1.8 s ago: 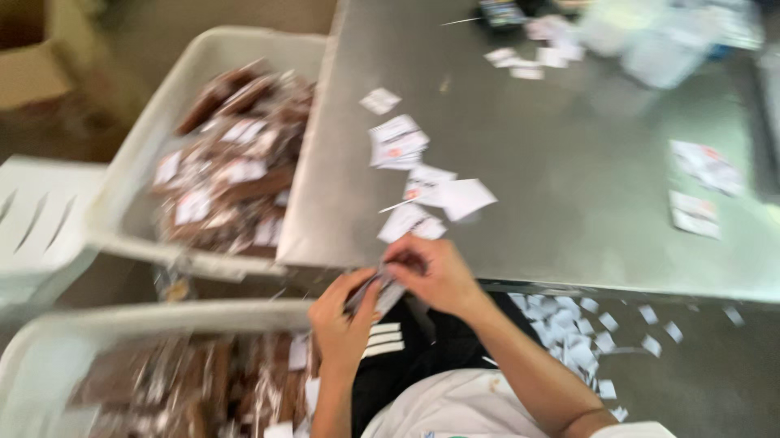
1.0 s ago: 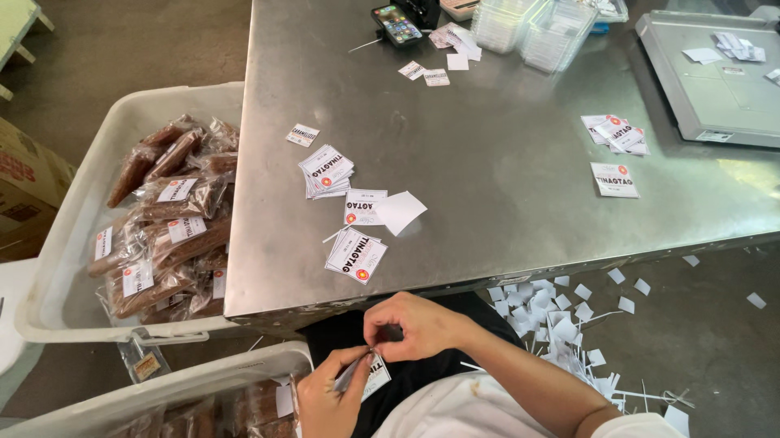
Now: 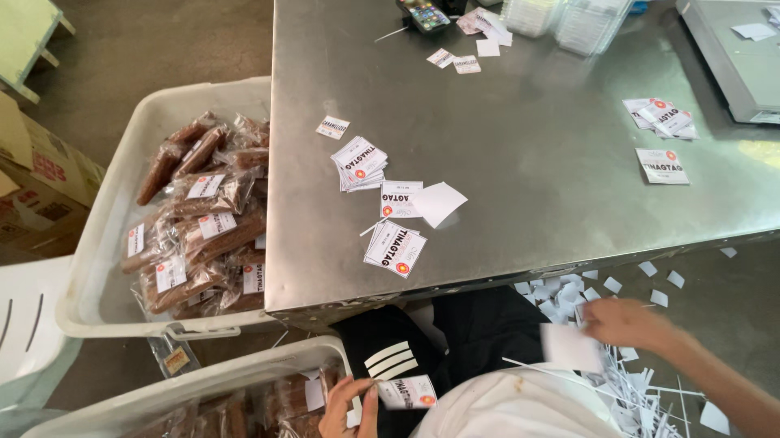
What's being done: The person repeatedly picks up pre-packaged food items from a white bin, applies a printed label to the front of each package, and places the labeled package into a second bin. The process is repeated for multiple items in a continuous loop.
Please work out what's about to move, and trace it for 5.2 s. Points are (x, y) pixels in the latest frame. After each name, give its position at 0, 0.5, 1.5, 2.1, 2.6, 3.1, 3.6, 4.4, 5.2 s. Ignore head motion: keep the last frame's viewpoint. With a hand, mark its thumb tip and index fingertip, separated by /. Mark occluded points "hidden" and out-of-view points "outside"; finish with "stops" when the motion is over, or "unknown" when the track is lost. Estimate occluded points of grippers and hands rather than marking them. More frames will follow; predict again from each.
white TINAGTAG label: (407, 392) (398, 416) (380, 428) (287, 356) (250, 306) (319, 345) (310, 359) (308, 385) (256, 403)
clear pack of brown sticks: hidden hidden hidden (251, 422) (262, 415) (284, 388) (290, 390) (289, 393) (264, 399)
left hand: (375, 385)/(371, 378) (358, 409)/(350, 387) outside outside/(245, 436) outside (289, 412)/(272, 399) (283, 419)/(272, 401) (297, 420)/(276, 399) (258, 411)/(250, 404)
right hand: (588, 328)/(589, 326) (402, 404)/(401, 394) (410, 417)/(395, 405) (340, 363)/(307, 342) (319, 381)/(279, 302) (320, 329)/(317, 321) (315, 357)/(311, 340) (292, 381)/(262, 319) (328, 322)/(316, 279)

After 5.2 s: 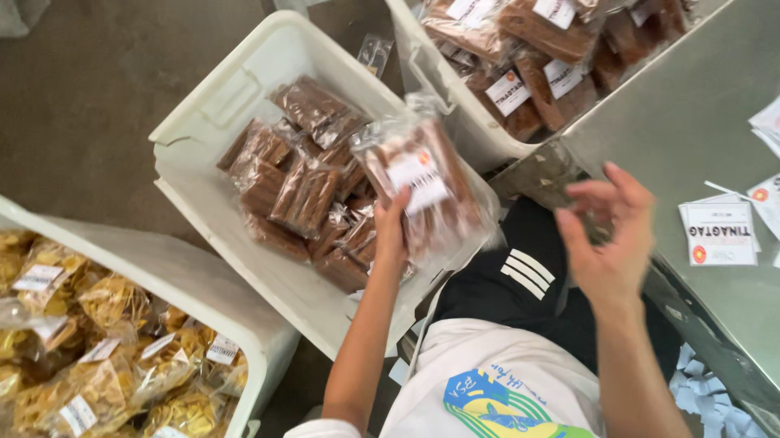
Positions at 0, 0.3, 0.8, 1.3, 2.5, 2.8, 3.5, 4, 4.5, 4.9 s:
white TINAGTAG label: (417, 180) outside hidden hidden hidden hidden hidden hidden hidden hidden
white TINAGTAG label: (720, 234) (720, 234) (716, 247) (736, 249) (521, 261) (463, 249) (317, 188) (435, 202) (478, 152) (457, 144)
clear pack of brown sticks: (423, 185) (542, 3) hidden hidden hidden hidden hidden hidden hidden hidden
clear pack of brown sticks: (305, 197) (305, 197) (305, 197) (305, 197) (305, 197) (305, 197) (305, 197) (306, 189) (361, 200) (432, 217)
left hand: (415, 187)/(410, 174) outside (641, 202)/(652, 176) (739, 239)/(758, 210) (539, 260)/(539, 250) (476, 248)/(476, 238) (306, 217)/(297, 218) (324, 183)/(304, 170) (341, 210)/(341, 192) (388, 222)/(365, 202)
right hand: (561, 213)/(611, 176) (693, 256)/(715, 252) (724, 257)/(758, 262) (763, 246)/(777, 252) (545, 265)/(547, 259) (487, 248)/(487, 240) (403, 307)/(399, 300) (455, 217)/(456, 210) (472, 205)/(483, 175) (443, 224)/(458, 169)

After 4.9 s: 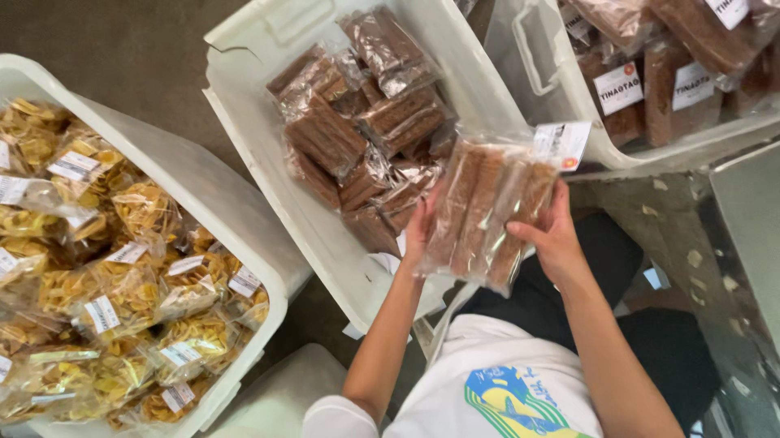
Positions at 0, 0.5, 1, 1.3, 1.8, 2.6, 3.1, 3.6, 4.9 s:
white TINAGTAG label: (561, 145) (532, 218) (485, 139) hidden hidden hidden hidden hidden hidden
white TINAGTAG label: outside outside outside outside outside (574, 296) (546, 284) (398, 202) (550, 180)
clear pack of brown sticks: (490, 209) (508, 206) (485, 147) outside hidden hidden hidden hidden hidden
clear pack of brown sticks: (366, 181) (366, 181) (366, 181) (366, 181) (366, 181) (366, 181) (366, 181) hidden (383, 177)
left hand: (451, 210)/(429, 179) (487, 206)/(479, 176) (483, 144)/(469, 124) outside (647, 262)/(646, 294) (600, 297)/(604, 280) (564, 285)/(575, 273) (378, 194)/(373, 191) (421, 185)/(404, 161)
right hand: (512, 228)/(544, 170) (552, 225)/(555, 229) (554, 233)/(572, 237) (688, 300)/(694, 304) (719, 333)/(771, 312) (609, 298)/(607, 293) (565, 293)/(573, 284) (438, 281)/(435, 276) (526, 233)/(546, 199)

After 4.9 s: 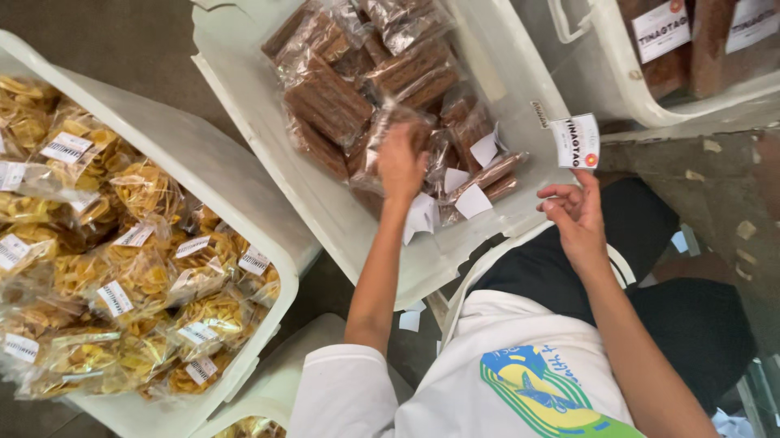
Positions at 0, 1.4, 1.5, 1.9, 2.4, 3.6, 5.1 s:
white TINAGTAG label: (575, 142) (536, 169) (531, 172) (520, 66) hidden hidden hidden
white TINAGTAG label: hidden hidden hidden hidden outside (655, 248) (475, 144)
clear pack of brown sticks: (390, 146) (520, 159) (521, 159) (524, 75) hidden hidden hidden
left hand: (431, 153)/(412, 127) (491, 160)/(490, 145) (498, 165)/(497, 145) (513, 70)/(502, 54) outside (654, 237)/(655, 221) (440, 168)/(429, 157)
right hand: (547, 203)/(570, 164) (561, 183)/(563, 189) (555, 182)/(557, 186) (592, 226)/(609, 228) outside (650, 243)/(656, 229) (495, 171)/(503, 160)

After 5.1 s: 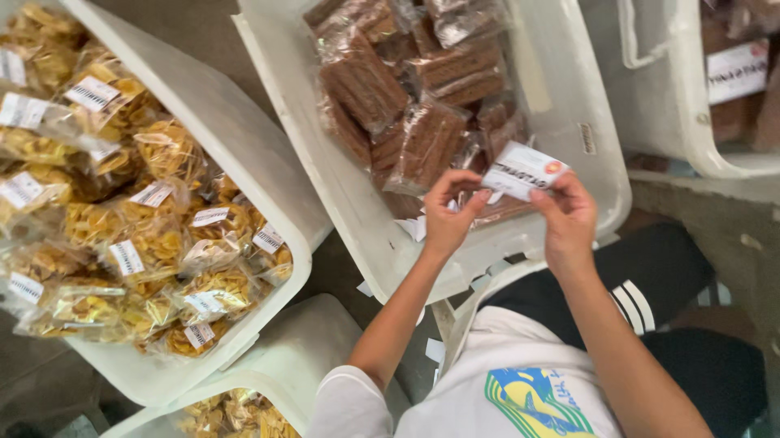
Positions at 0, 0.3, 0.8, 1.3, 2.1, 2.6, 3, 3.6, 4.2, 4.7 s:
white TINAGTAG label: (524, 172) (543, 200) (544, 195) (522, 154) hidden hidden hidden hidden hidden hidden
white TINAGTAG label: hidden hidden hidden hidden outside outside (741, 276) (600, 264) (464, 155) (528, 176)
clear pack of brown sticks: (363, 85) (361, 83) (378, 54) (504, 135) outside outside hidden hidden hidden hidden
white label backing paper: hidden hidden hidden hidden hidden hidden hidden hidden (469, 260) (355, 318)
left hand: (476, 183)/(467, 170) (373, 78)/(330, 91) (379, 61)/(348, 54) (471, 149)/(467, 118) outside outside outside (624, 264)/(629, 246) (435, 150)/(431, 140) (494, 193)/(487, 186)
right hand: (533, 197)/(543, 187) (558, 228)/(563, 213) (566, 213)/(565, 204) (544, 162)/(548, 164) outside outside outside (632, 258)/(635, 251) (484, 249)/(481, 247) (549, 199)/(552, 191)

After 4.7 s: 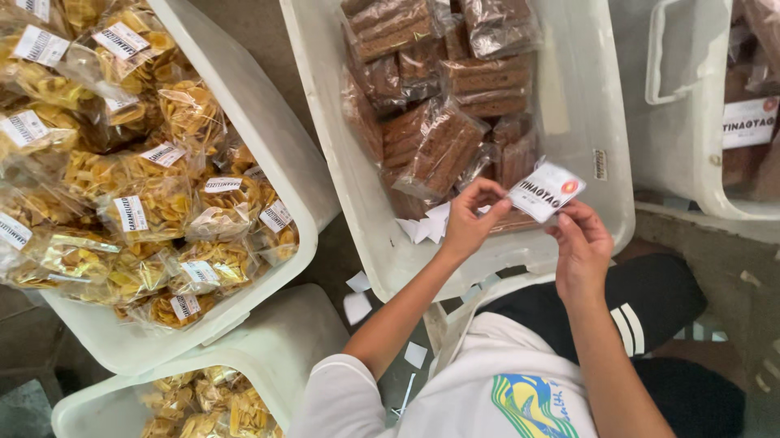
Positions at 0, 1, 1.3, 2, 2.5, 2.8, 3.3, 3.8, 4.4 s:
white TINAGTAG label: (545, 191) (573, 211) (595, 188) (578, 112) hidden hidden hidden hidden hidden
white TINAGTAG label: hidden hidden hidden outside outside outside (741, 314) (653, 302) (622, 282)
clear pack of brown sticks: (362, 122) (427, 105) (574, 163) (588, 127) outside outside hidden hidden hidden
left hand: (510, 204)/(504, 196) (413, 118)/(417, 105) (543, 176)/(537, 137) (575, 119)/(563, 92) outside outside (749, 316)/(768, 287) (672, 305)/(682, 282) (633, 278)/(632, 270)
right hand: (562, 216)/(565, 209) (587, 223)/(587, 217) (614, 195)/(616, 199) (701, 282)/(726, 288) outside outside (762, 312)/(761, 305) (671, 306)/(679, 292) (637, 275)/(646, 267)

